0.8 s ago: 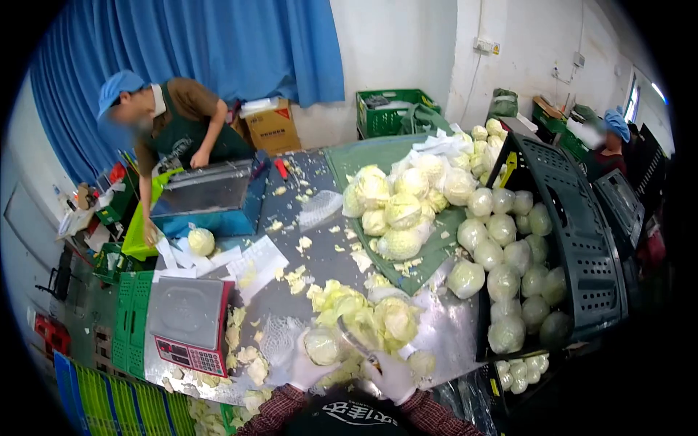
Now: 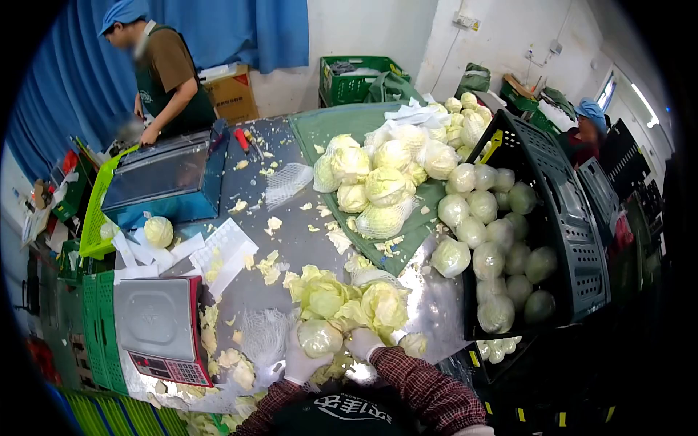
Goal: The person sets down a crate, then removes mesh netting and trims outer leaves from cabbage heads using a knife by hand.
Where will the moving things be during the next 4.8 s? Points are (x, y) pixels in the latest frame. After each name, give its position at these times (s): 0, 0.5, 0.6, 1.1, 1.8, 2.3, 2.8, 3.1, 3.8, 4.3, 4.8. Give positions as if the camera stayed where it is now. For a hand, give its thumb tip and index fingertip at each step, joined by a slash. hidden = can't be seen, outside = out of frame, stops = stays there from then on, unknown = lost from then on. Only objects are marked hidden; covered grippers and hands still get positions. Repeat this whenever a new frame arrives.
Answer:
curved knife: (350, 331) (349, 324) (347, 322) (355, 328) (335, 334) (323, 337) (402, 279) (350, 339) (327, 351) (340, 330) (355, 306)
pale green cabbage head: (320, 338) (316, 358) (321, 360) (324, 342) (337, 356) (310, 352) (305, 361) (310, 340) (320, 340) (321, 348) (315, 367)
white foam mesh netting: hidden hidden hidden hidden hidden (303, 393) (365, 342) (368, 347) (368, 347) (351, 339) (340, 328)
clear plastic wrap: (320, 338) (316, 358) (321, 360) (324, 342) (363, 329) hidden hidden hidden hidden hidden hidden
left hand: (331, 355)/(300, 324) (320, 390)/(299, 326) (322, 393)/(311, 335) (322, 352)/(323, 337) (330, 383)/(317, 343) (327, 374)/(286, 334) (274, 377)/(300, 345) (327, 358)/(292, 324) (332, 361)/(301, 320) (330, 366)/(296, 323) (325, 395)/(287, 338)
right hand: (342, 338)/(352, 337) (352, 360)/(361, 349) (353, 352)/(360, 344) (338, 369)/(339, 366) (377, 307)/(374, 300) (336, 360)/(340, 345) (408, 302)/(415, 288) (337, 355)/(341, 337) (343, 366)/(349, 359) (357, 325)/(367, 318) (348, 342)/(362, 315)

